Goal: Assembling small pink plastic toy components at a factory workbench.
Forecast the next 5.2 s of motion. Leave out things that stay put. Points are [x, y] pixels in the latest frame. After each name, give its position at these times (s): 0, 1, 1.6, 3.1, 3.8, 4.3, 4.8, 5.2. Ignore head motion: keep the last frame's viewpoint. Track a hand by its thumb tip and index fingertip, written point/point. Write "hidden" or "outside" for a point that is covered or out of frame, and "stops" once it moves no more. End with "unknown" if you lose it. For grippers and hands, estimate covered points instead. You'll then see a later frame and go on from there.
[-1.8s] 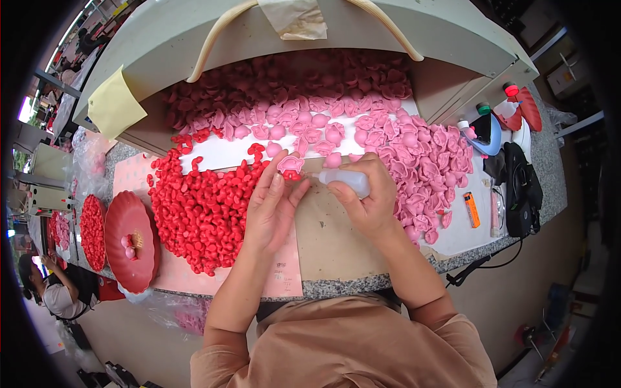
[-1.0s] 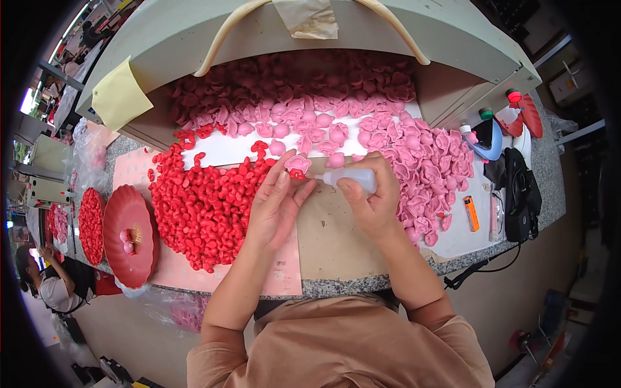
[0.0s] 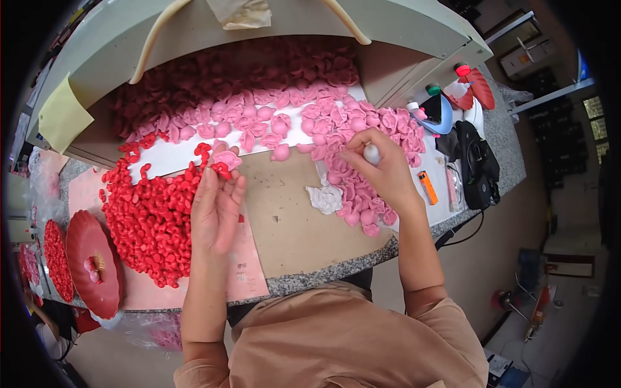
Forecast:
translucent glue bottle: [372, 154] [294, 188] [291, 197] [304, 189] [296, 200] [295, 199] [294, 201] [298, 203]
pink toy body with red feet: [225, 162] [208, 161] [218, 163] [264, 184] [268, 198] [259, 200] [254, 207] [258, 206]
pink plastic half shell: hidden [279, 194] [276, 194] [269, 181] [272, 196] [263, 200] [258, 207] [261, 206]
left hand: [207, 172]/[220, 150] [192, 168]/[202, 159] [203, 169]/[212, 155] [253, 188]/[259, 168] [266, 206]/[265, 192] [250, 211]/[245, 188] [257, 227]/[242, 197] [258, 229]/[242, 199]
right hand: [349, 155]/[359, 148] [285, 198]/[285, 187] [282, 203]/[274, 188] [275, 196]/[267, 174] [269, 213]/[266, 181] [263, 220]/[262, 186] [265, 226]/[255, 197] [268, 219]/[260, 199]

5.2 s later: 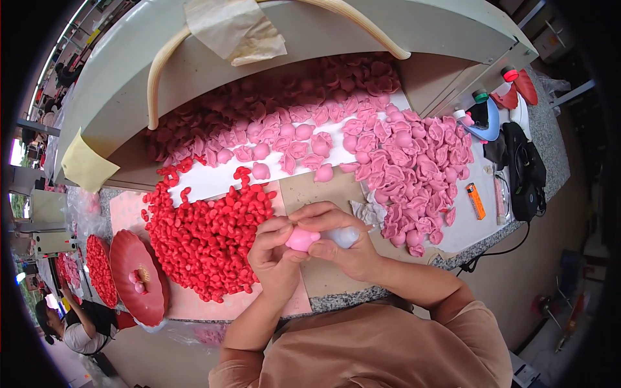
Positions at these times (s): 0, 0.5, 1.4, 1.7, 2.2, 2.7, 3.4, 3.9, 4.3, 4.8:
translucent glue bottle: [342, 236] [342, 233] [346, 216] [331, 212] [339, 210] [342, 219] [338, 226] [341, 223] [339, 234] [336, 225]
pink toy body with red feet: [300, 239] [303, 233] [311, 212] [301, 209] [306, 210] [309, 218] [302, 226] [300, 227] [297, 235] [303, 220]
pink plastic half shell: [303, 239] [306, 233] [314, 211] [306, 208] [312, 212] [315, 220] [308, 227] [305, 227] [303, 235] [306, 220]
left hand: [300, 261]/[283, 230] [308, 252]/[291, 227] [304, 218]/[300, 201] [302, 224]/[275, 191] [310, 229]/[295, 209] [312, 236]/[298, 215] [308, 243]/[296, 222] [306, 244]/[290, 219] [299, 248]/[283, 225] [296, 233]/[288, 215]
right hand: [310, 252]/[302, 233] [309, 249]/[301, 221] [314, 224]/[310, 199] [306, 219]/[298, 194] [317, 222]/[309, 195] [317, 227]/[311, 202] [310, 240]/[305, 210] [311, 244]/[306, 214] [306, 252]/[302, 223] [310, 236]/[307, 206]

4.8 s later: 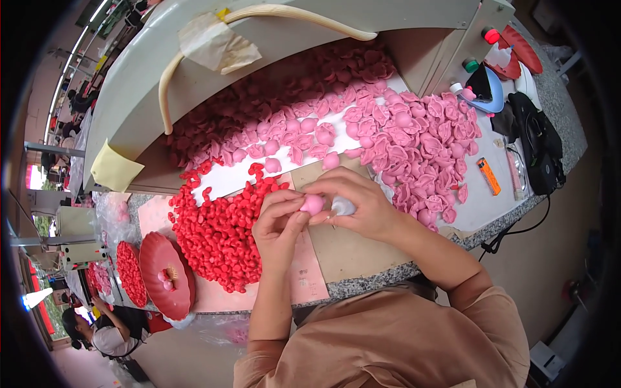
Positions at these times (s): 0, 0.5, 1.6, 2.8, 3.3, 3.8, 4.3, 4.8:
translucent glue bottle: [342, 207] [345, 201] [346, 205] [339, 203] [342, 200] [347, 186] [353, 187] [344, 203]
pink toy body with red feet: [310, 205] [310, 205] [325, 195] [325, 180] [327, 177] [319, 183] [323, 182] [186, 243]
pink plastic half shell: [313, 204] [311, 205] [326, 194] [326, 180] [328, 176] [320, 182] [324, 181] [187, 243]
left hand: [306, 218]/[297, 201] [296, 219]/[294, 206] [306, 211]/[303, 201] [305, 194]/[309, 180] [310, 191]/[313, 175] [314, 199]/[306, 178] [318, 201]/[311, 181] [185, 247]/[172, 239]
right hand: [317, 219]/[311, 190] [321, 213]/[314, 194] [334, 199]/[329, 187] [334, 181]/[323, 170] [336, 177]/[327, 163] [324, 191]/[319, 174] [331, 188]/[327, 171] [345, 179]/[323, 171]

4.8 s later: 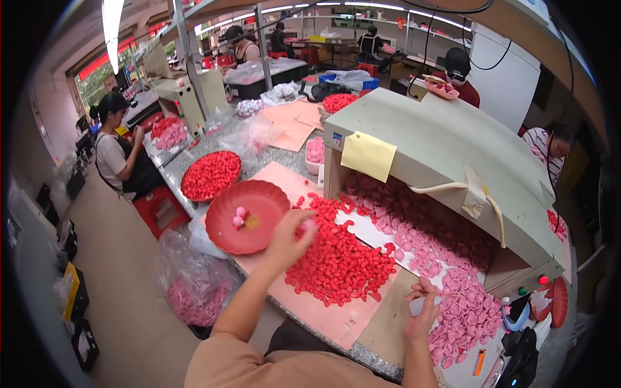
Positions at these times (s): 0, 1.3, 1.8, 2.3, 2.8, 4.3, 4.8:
translucent glue bottle: [418, 305] [404, 290] [421, 290] [419, 292] [471, 295] [422, 289] [413, 292]
pink toy body with red feet: [308, 226] hidden hidden hidden [246, 217] stops
pink plastic half shell: [309, 226] hidden hidden hidden [246, 217] stops
left hand: [313, 228]/[312, 214] [522, 325]/[524, 330] [481, 289]/[482, 295] [394, 336]/[419, 325] [428, 264]/[433, 254] [399, 249]/[414, 245] [401, 251]/[413, 250]
right hand: [435, 292]/[423, 281] [397, 281]/[396, 273] [419, 279]/[413, 271] [414, 282]/[413, 273] [477, 285]/[480, 278] [430, 276]/[420, 277] [414, 279]/[408, 281]

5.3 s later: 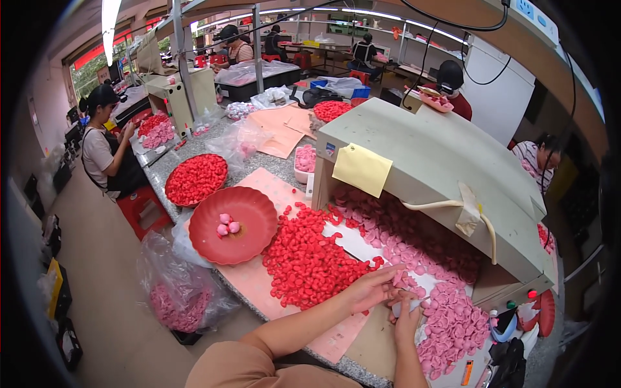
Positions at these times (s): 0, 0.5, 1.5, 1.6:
translucent glue bottle: [403, 307] [406, 306] [389, 286] [386, 286]
pink plastic half shell: [401, 278] [402, 275] [362, 228] [363, 232]
left hand: [392, 271]/[405, 266] [395, 270]/[408, 262] [346, 222]/[362, 214] [348, 226]/[363, 218]
right hand: [407, 295]/[401, 295] [392, 301]/[399, 299] [384, 287]/[390, 276] [382, 286]/[387, 275]

